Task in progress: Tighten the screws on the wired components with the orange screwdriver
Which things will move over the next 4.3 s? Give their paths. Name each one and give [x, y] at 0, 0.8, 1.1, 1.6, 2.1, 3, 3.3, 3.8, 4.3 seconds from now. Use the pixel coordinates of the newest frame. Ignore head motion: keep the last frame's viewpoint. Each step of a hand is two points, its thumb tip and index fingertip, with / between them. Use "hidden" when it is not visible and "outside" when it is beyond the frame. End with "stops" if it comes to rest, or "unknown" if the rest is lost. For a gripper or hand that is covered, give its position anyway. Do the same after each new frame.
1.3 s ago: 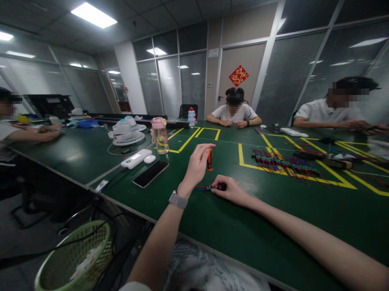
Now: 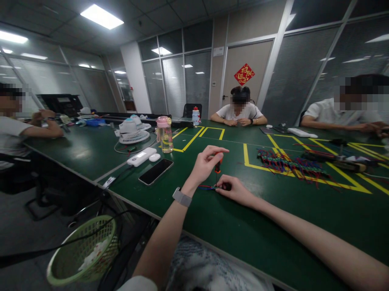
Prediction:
left hand: [224, 155]/[229, 152] [222, 153]/[228, 147] [224, 156]/[228, 147] stops

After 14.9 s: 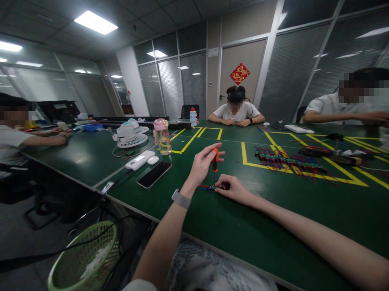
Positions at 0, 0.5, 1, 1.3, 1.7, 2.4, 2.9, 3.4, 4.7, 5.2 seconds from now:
orange and black screwdriver: [215, 164] [214, 164] [212, 163] [209, 161] [212, 162] [208, 159] stops
small component with red and blue wires: [213, 187] [213, 187] [212, 184] [209, 182] stops
left hand: [217, 152]/[222, 146] [217, 153]/[219, 146] [214, 152]/[216, 144] [210, 150]/[211, 142] [216, 152]/[219, 143] [208, 147]/[211, 140] [207, 147]/[210, 140] [210, 149]/[210, 141] [210, 146]/[212, 140] [208, 145]/[212, 138]
right hand: [216, 190]/[216, 189] [216, 190]/[216, 189] [215, 187]/[214, 186] [213, 184]/[211, 183] stops

